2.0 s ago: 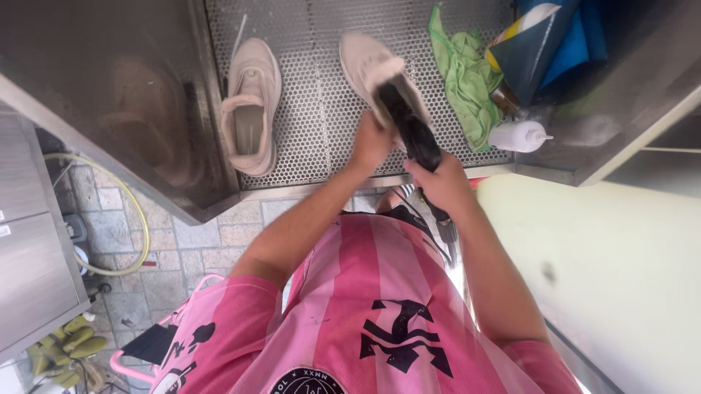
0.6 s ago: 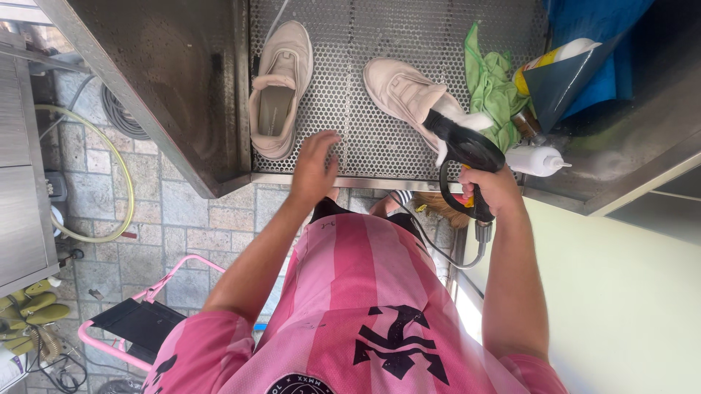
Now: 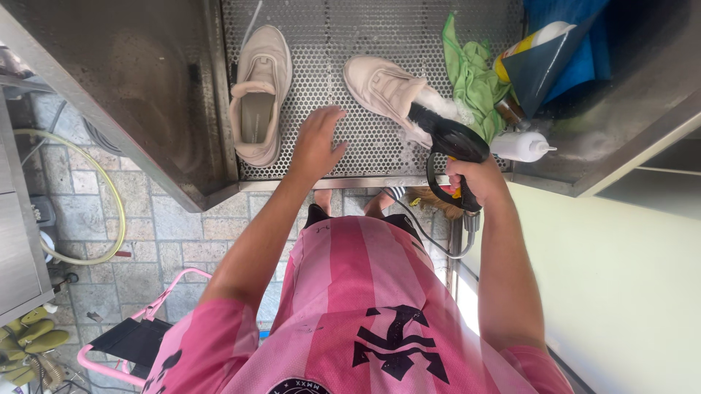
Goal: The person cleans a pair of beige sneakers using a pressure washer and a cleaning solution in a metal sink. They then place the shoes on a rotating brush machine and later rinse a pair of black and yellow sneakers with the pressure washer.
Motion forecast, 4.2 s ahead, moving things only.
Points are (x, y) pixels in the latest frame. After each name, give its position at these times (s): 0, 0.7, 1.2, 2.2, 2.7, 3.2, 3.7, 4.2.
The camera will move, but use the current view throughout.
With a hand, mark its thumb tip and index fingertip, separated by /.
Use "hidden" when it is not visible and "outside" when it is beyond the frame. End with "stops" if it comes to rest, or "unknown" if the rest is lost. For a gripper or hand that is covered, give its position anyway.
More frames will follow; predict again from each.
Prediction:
black pressure washer gun: (453, 139) (452, 137) (449, 124) (452, 116) stops
left hand: (346, 143)/(344, 112) (380, 126)/(408, 78) (385, 128)/(405, 76) (395, 125)/(396, 70) stops
right hand: (449, 169)/(450, 165) (447, 166)/(449, 163) (443, 153)/(445, 154) (444, 144)/(444, 144) stops

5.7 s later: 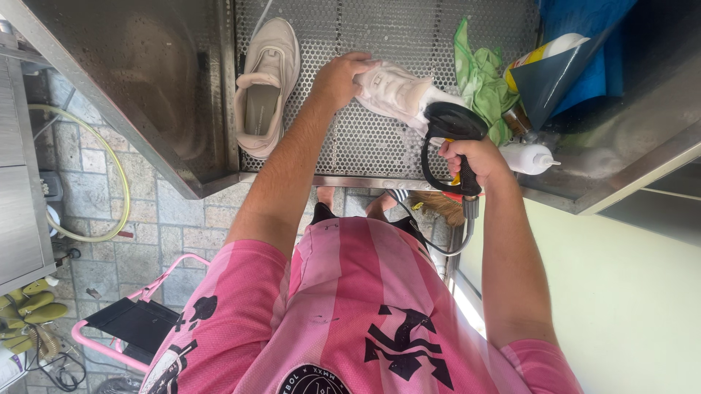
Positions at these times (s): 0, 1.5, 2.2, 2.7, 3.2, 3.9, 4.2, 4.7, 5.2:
beige sneaker: (266, 86) (300, 86) (310, 64) (312, 65) (312, 64) (313, 64) (314, 81) stops
black pressure washer gun: (455, 124) (393, 156) (406, 153) (396, 148) (396, 140) (402, 144) (410, 166) (408, 172) (402, 169)
left hand: (360, 91)/(379, 63) (304, 84)/(308, 75) (313, 77)/(315, 50) (314, 82)/(315, 53) (313, 81)/(314, 53) (311, 85)/(314, 61) (318, 94)/(322, 76) (333, 100)/(333, 77) (333, 99)/(333, 78)
right hand: (446, 151)/(443, 150) (398, 187)/(401, 170) (396, 179)/(403, 181) (387, 174)/(393, 181) (385, 166)/(392, 166) (391, 174)/(396, 168) (404, 198)/(414, 191) (401, 205)/(411, 193) (398, 202)/(409, 194)

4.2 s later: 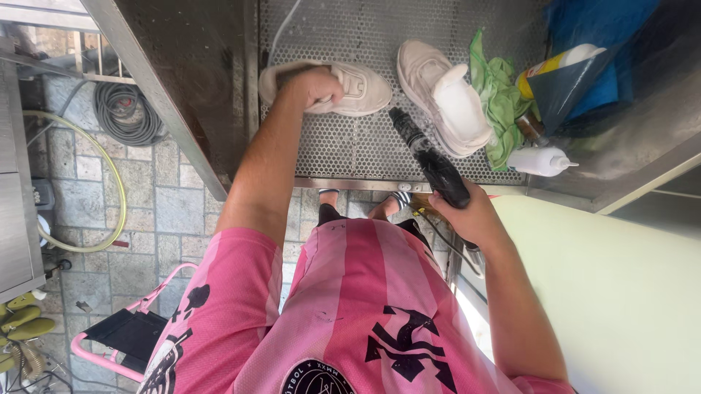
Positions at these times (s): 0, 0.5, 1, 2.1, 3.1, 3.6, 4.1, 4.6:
beige sneaker: (334, 89) (341, 90) (340, 90) (328, 76) (326, 81) (329, 74) stops
black pressure washer gun: (437, 170) (436, 176) (429, 173) (436, 175) (450, 181) (454, 178) (428, 165) (423, 162)
left hand: (342, 101)/(342, 85) (357, 107)/(354, 86) (358, 106)/(354, 86) (365, 96)/(359, 91) (354, 91)/(355, 93) (358, 86)/(359, 87) (360, 86)/(364, 91) (359, 83)/(364, 91)
right hand: (432, 200)/(441, 194) (431, 206)/(439, 196) (426, 204)/(435, 196) (425, 204)/(429, 199) (440, 210)/(444, 199) (442, 205)/(448, 200) (422, 192)/(429, 184) (417, 188)/(424, 181)

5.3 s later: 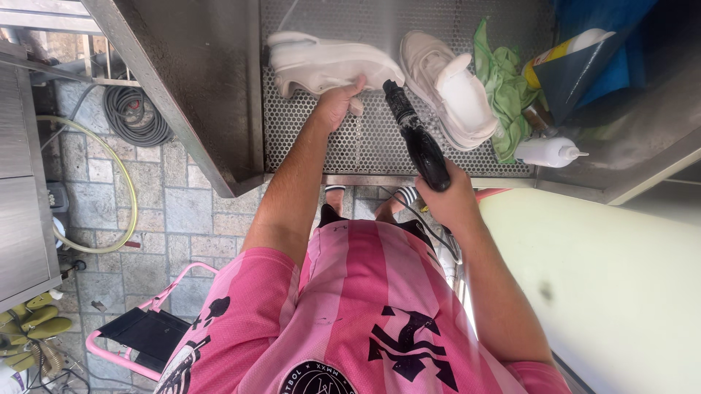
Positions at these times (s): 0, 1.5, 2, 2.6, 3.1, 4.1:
beige sneaker: (332, 66) (344, 73) (342, 77) (342, 74) (342, 75) (342, 81)
black pressure washer gun: (424, 152) (415, 160) (387, 118) (395, 126) (395, 121) (394, 120)
left hand: (363, 78)/(366, 87) (330, 61)/(353, 61) (338, 114)/(315, 69) (349, 120)/(363, 51) (345, 129)/(370, 66) (351, 129)/(366, 69)
right hand: (419, 179)/(427, 171) (413, 189)/(421, 177) (384, 144)/(393, 139) (393, 153)/(401, 160) (390, 148)/(401, 154) (388, 146)/(396, 154)

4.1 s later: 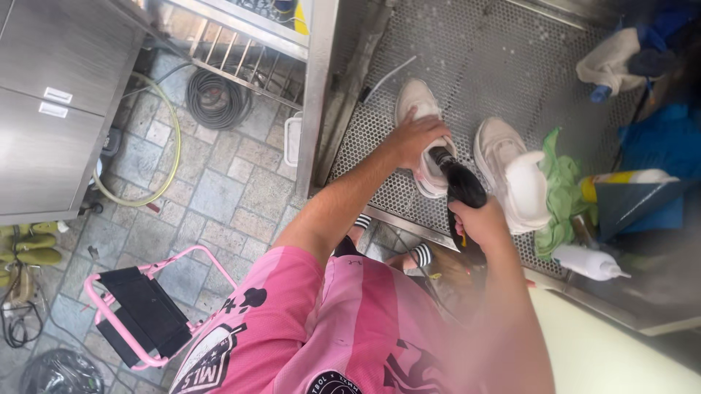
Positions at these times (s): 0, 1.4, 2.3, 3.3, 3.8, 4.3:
beige sneaker: (425, 137) (429, 188) (436, 185) stops
black pressure washer gun: (463, 184) (474, 188) (490, 176) (482, 165) (490, 182) (478, 192)
left hand: (417, 178)/(450, 134) (440, 192)/(460, 167) (457, 182)/(463, 150) (455, 188)/(462, 152) (449, 185)/(467, 153) (447, 189)/(467, 161)
right hand: (450, 204)/(455, 214) (459, 201)/(466, 212) (477, 197)/(483, 199) (474, 190)/(476, 195) (476, 201)/(481, 205) (460, 210)/(465, 210)

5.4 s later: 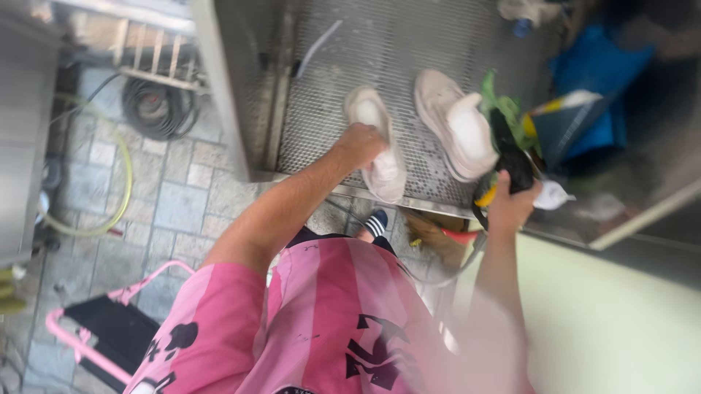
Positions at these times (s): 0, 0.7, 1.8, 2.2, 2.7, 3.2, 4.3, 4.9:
beige sneaker: (456, 124) (452, 124) (401, 123) (396, 94) (371, 182) (226, 271) outside outside
beige sneaker: (377, 146) (354, 83) (320, 109) (315, 109) (321, 168) (178, 250) outside outside
left hand: (367, 169)/(379, 152) (328, 82)/(347, 77) (330, 130)/(316, 125) (324, 138)/(313, 140) (333, 207)/(323, 194) (183, 292)/(179, 279) outside outside
right hand: (504, 173)/(535, 173) (453, 160)/(487, 151) (395, 151)/(419, 140) (386, 152)/(411, 126) (381, 229)/(384, 194) (233, 315)/(237, 266) outside outside

